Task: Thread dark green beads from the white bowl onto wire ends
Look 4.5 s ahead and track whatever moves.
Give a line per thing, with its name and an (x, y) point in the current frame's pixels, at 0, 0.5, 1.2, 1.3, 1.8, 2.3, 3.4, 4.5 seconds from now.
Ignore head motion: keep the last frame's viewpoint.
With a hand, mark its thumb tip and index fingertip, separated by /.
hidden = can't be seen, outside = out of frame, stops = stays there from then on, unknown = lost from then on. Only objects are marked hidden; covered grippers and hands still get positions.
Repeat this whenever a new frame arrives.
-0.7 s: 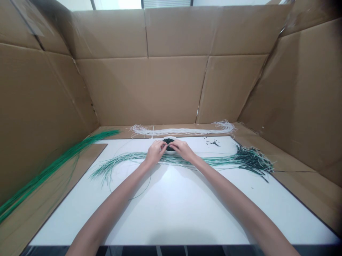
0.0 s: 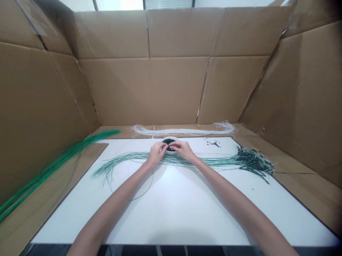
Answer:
thin green wire: (136, 199) (135, 200) (135, 200) (135, 200) (133, 198) (134, 203) (134, 203) (136, 209)
white bowl of dark green beads: (170, 145) (170, 145) (170, 145) (170, 145) (170, 145) (170, 145) (171, 149) (173, 155)
right hand: (171, 147)/(169, 146) (171, 146)/(170, 148) (172, 146)/(170, 147) (171, 146)/(170, 147) (174, 146)/(172, 148) (173, 145)/(170, 146) (176, 148)/(174, 148) (176, 153)/(173, 152)

